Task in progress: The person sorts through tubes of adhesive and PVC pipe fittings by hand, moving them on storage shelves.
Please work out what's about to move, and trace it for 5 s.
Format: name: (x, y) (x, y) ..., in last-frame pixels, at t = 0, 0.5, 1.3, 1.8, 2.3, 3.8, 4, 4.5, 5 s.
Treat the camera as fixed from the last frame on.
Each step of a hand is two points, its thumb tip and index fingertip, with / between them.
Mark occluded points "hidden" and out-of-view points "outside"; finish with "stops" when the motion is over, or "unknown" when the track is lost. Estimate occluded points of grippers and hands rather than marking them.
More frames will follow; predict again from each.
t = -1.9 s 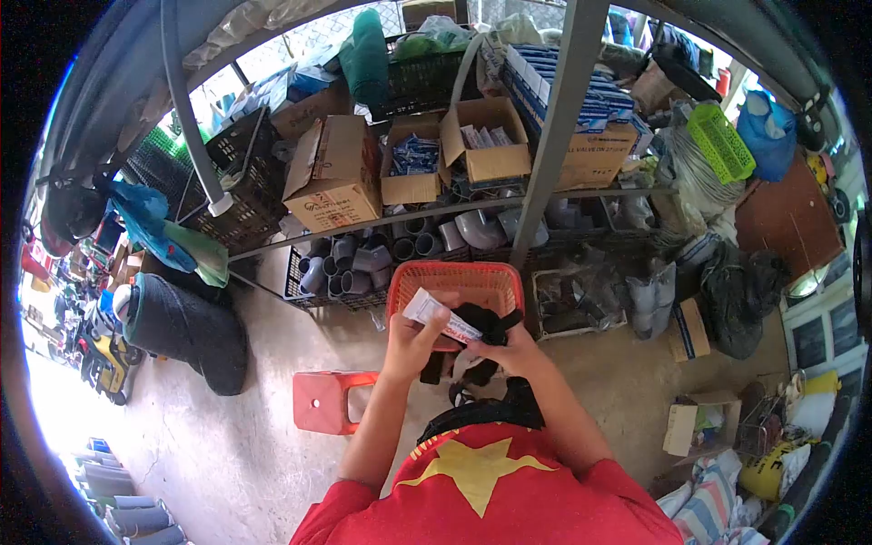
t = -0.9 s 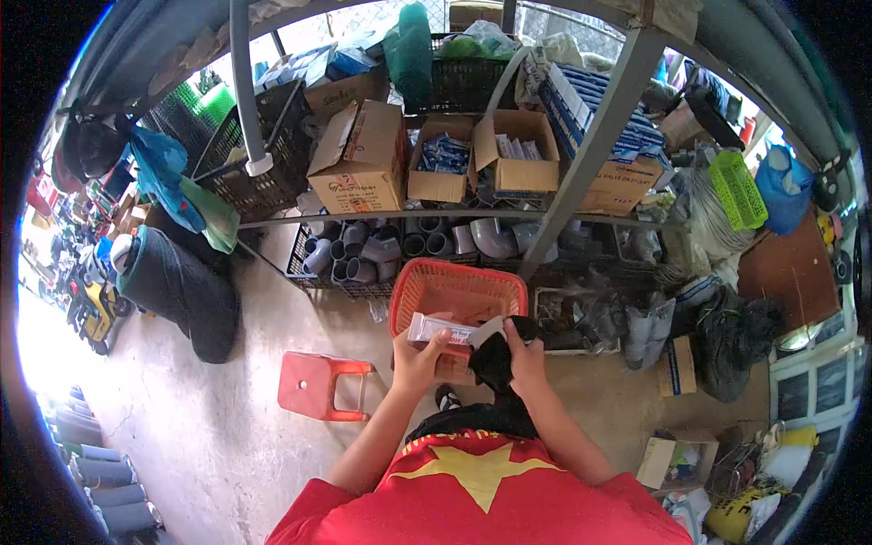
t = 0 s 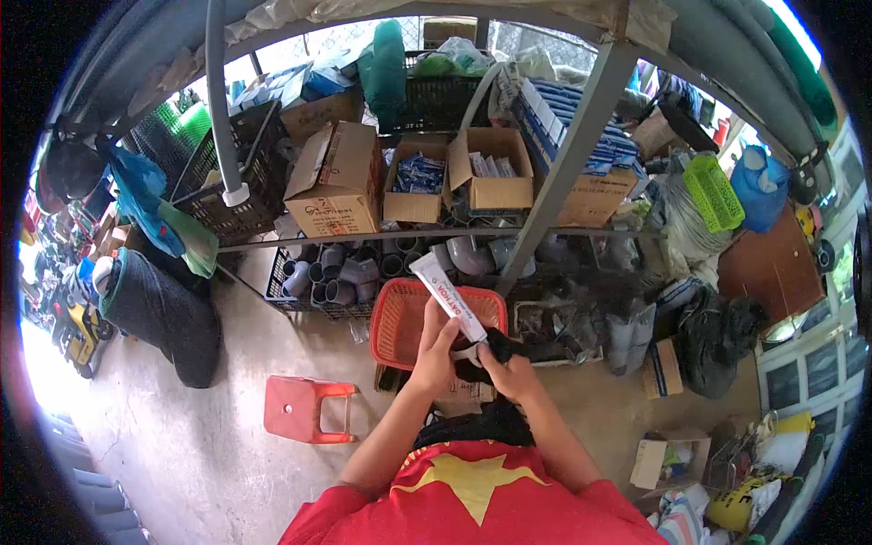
white adhesive tube with red lettering: (448, 297) (458, 290) (496, 298) (465, 336) (461, 302) (476, 162) (483, 166) hidden hidden
black cloth glove with white cuff: (492, 354) (496, 314) (473, 324) (482, 339) (504, 340) (616, 279) (616, 274) (613, 281) (610, 279)
left hand: (455, 319)/(450, 291) (451, 300)/(453, 278) (469, 335)/(460, 334) (451, 318)/(452, 319) (444, 286)/(449, 281) (498, 165)/(475, 166) (493, 170)/(483, 172) (492, 165)/(470, 158) (475, 171)/(475, 170)
right hand: (479, 348)/(477, 345) (523, 302)/(498, 294) (484, 300)/(486, 299) (459, 346)/(458, 348) (492, 338)/(488, 338) (609, 275)/(608, 275) (608, 272)/(608, 272) (609, 276)/(609, 277) (608, 276)/(607, 279)

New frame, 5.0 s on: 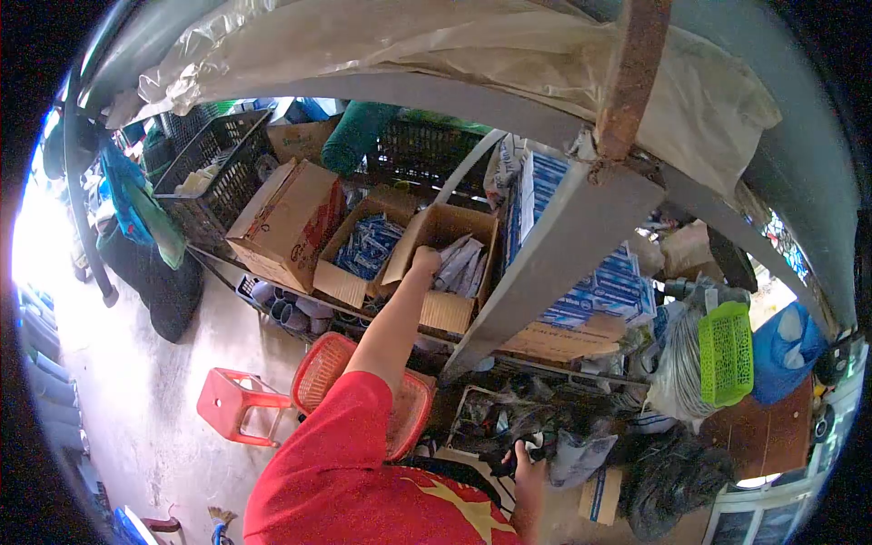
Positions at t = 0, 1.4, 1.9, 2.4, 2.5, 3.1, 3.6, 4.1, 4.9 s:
white adhesive tube: hidden hidden hidden (449, 238) (441, 245) (330, 447) (260, 477) (266, 500) (290, 511)
black cloth glove with white cuff: (525, 447) (535, 470) (526, 470) (517, 451) (498, 443) (365, 430) (279, 478) (286, 497) (321, 501)
left hand: (434, 256)/(437, 253) (455, 259)/(453, 257) (450, 262)/(449, 260) (438, 250)/(441, 232) (426, 260)/(433, 235) (330, 464)/(333, 436) (264, 487)/(266, 465) (267, 512)/(266, 491) (291, 527)/(286, 502)
right hand: (522, 444)/(524, 443) (533, 461)/(545, 462) (523, 462)/(538, 464) (510, 445)/(511, 441) (510, 435)/(497, 432) (365, 412)/(365, 399) (285, 482)/(293, 445) (302, 486)/(286, 475) (361, 505)/(328, 488)

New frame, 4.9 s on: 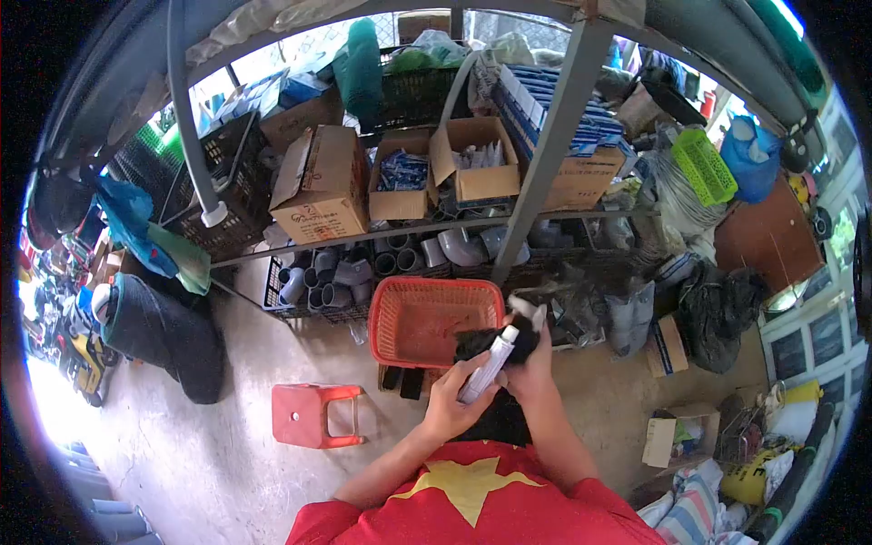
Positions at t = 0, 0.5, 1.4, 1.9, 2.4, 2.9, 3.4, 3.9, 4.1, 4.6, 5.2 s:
white adhesive tube: (488, 365) (489, 372) (480, 341) (478, 344) (484, 337) (444, 235) (469, 137) hidden hidden hidden hidden
black cloth glove with white cuff: (507, 338) (507, 341) (503, 379) (505, 378) (515, 357) (561, 339) (593, 319) (618, 299) (628, 225) (624, 242) (615, 273)
grey PVC ball valve with cream handle: hidden hidden hidden hidden hidden hidden (615, 197) (615, 197) (615, 197) (619, 182) (596, 249)
left hand: (494, 388)/(481, 353) (472, 357)/(472, 331) (461, 321)/(467, 317) (463, 334)/(468, 326) (461, 342)/(458, 332) (411, 245)/(408, 249) (463, 141)/(454, 140) (491, 227)/(489, 219) (501, 323)/(493, 315) (493, 320)/(484, 308) (596, 262)/(586, 236)
right hand: (543, 311)/(511, 312) (507, 331)/(504, 327) (496, 375)/(494, 365) (499, 368)/(495, 356) (529, 325)/(520, 330) (564, 326)/(574, 325) (598, 307)/(602, 313) (620, 271)/(621, 276) (627, 211)/(632, 203) (626, 184)/(630, 181) (622, 258)/(619, 259)

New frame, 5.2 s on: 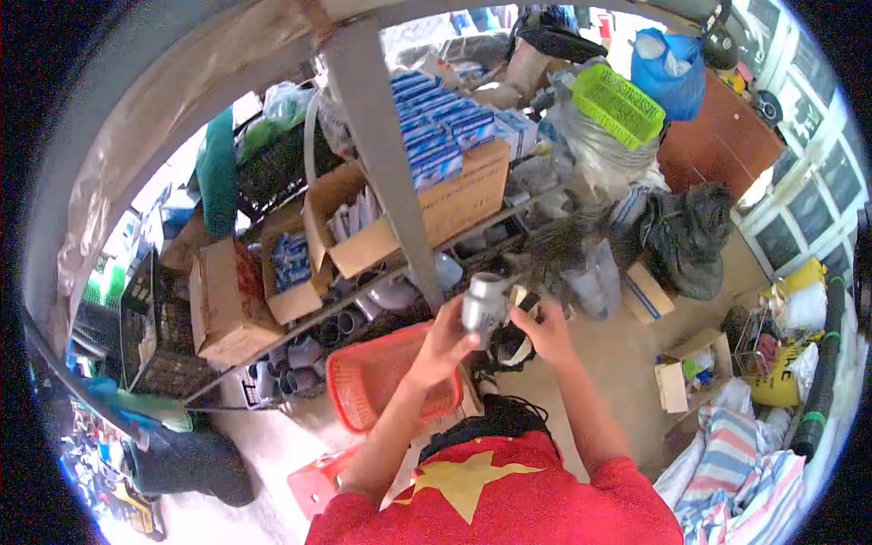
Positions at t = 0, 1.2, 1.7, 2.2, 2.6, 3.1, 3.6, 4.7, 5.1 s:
black cloth glove with white cuff: (512, 331) (436, 444) (456, 436) (476, 440) (475, 461) (582, 420) (633, 380) (645, 381) (649, 385)
grey PVC ball valve with cream handle: (484, 305) (403, 434) (443, 416) (443, 432) (442, 426) (552, 416) (603, 383) (582, 395) (572, 395)
left hand: (477, 337)/(462, 300) (410, 461)/(386, 426) (443, 463)/(415, 411) (444, 463)/(418, 421) (426, 438)/(429, 419) (577, 432)/(578, 399) (595, 392)/(605, 385) (566, 400)/(588, 398) (555, 403)/(579, 389)
right hand: (515, 311)/(516, 307) (426, 437)/(440, 411) (435, 440)/(464, 403) (470, 425)/(470, 414) (475, 449)/(480, 442) (579, 437)/(588, 395) (648, 404)/(648, 378) (662, 389)/(656, 373) (668, 395)/(672, 351)

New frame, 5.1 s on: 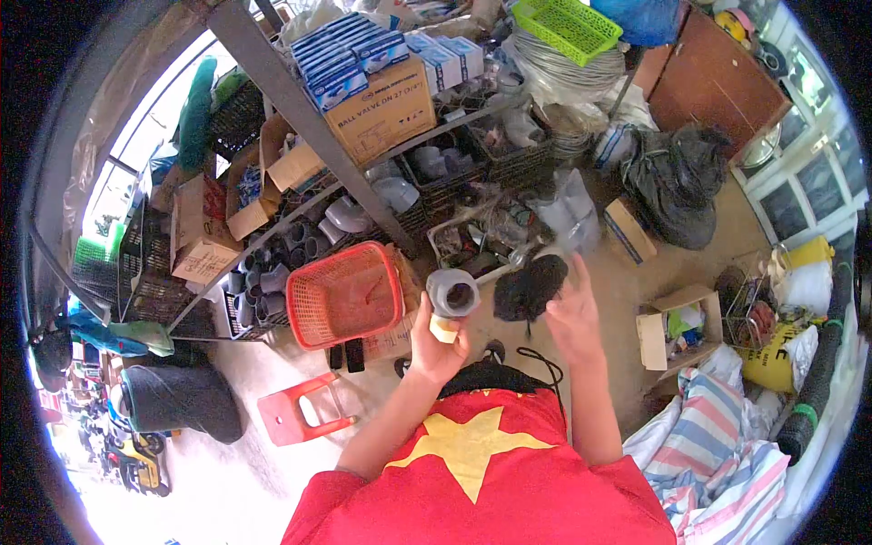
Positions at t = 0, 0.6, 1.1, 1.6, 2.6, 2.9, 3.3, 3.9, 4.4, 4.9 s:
black cloth glove with white cuff: (529, 287) (549, 302) (482, 311) (497, 325) (526, 315) (528, 317) (520, 330) (524, 325) (500, 321) (513, 312)
grey PVC ball valve with cream handle: (451, 296) (447, 300) (447, 303) (453, 314) (447, 308) (453, 309) (455, 310) (461, 312) (461, 308) (462, 303)
left hand: (418, 295)/(449, 284) (413, 301)/(441, 298) (415, 305)/(445, 296) (417, 311)/(452, 306) (415, 311)/(442, 306) (419, 311)/(447, 307) (420, 311)/(450, 308) (432, 314)/(461, 306) (427, 309)/(457, 304) (433, 305)/(461, 300)
right hand: (551, 303)/(571, 253) (561, 316)/(589, 267) (484, 323)/(489, 279) (506, 332)/(516, 318) (538, 306)/(544, 292) (519, 324)/(524, 297) (530, 304)/(529, 301) (503, 320)/(512, 309) (512, 334)/(498, 309) (505, 314)/(512, 300)

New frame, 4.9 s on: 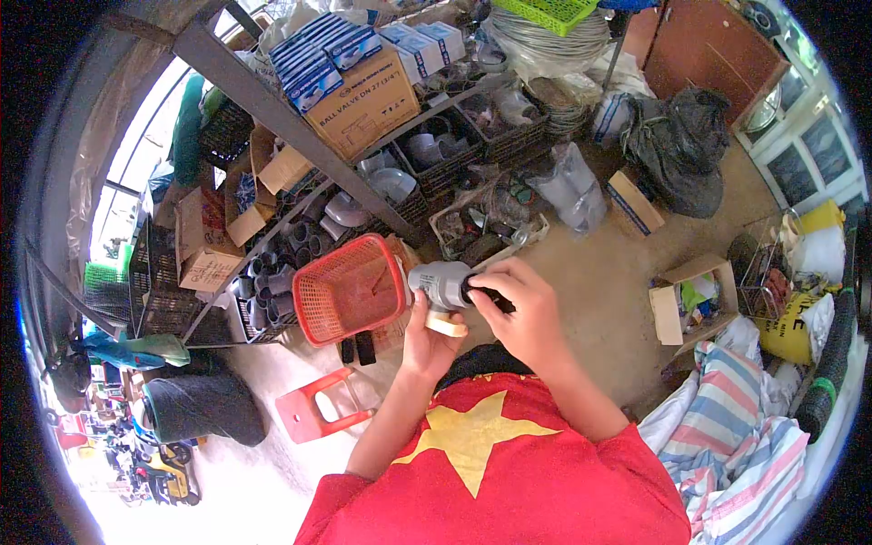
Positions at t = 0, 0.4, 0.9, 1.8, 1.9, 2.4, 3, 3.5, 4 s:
black cloth glove with white cuff: (485, 293) (487, 300) (497, 315) (514, 340) (515, 341) (503, 290) (497, 269) (473, 306) (476, 336)
grey PVC ball valve with cream handle: (441, 287) (438, 286) (492, 352) (463, 338) (441, 325) (415, 297) (460, 329) (455, 325) (450, 328)
left hand: (412, 291)/(441, 285) (415, 292)/(432, 277) (492, 393)/(478, 312) (474, 371)/(442, 312) (454, 355)/(423, 306) (398, 304)/(403, 286) (454, 345)/(450, 309) (466, 348)/(450, 300) (455, 345)/(449, 303)
right hand: (478, 295)/(483, 281) (481, 298)/(480, 287) (526, 319)/(515, 292) (493, 298)/(490, 295) (506, 291)/(501, 294) (512, 288)/(513, 263) (501, 287)/(509, 248) (490, 333)/(477, 280) (464, 343)/(449, 280)

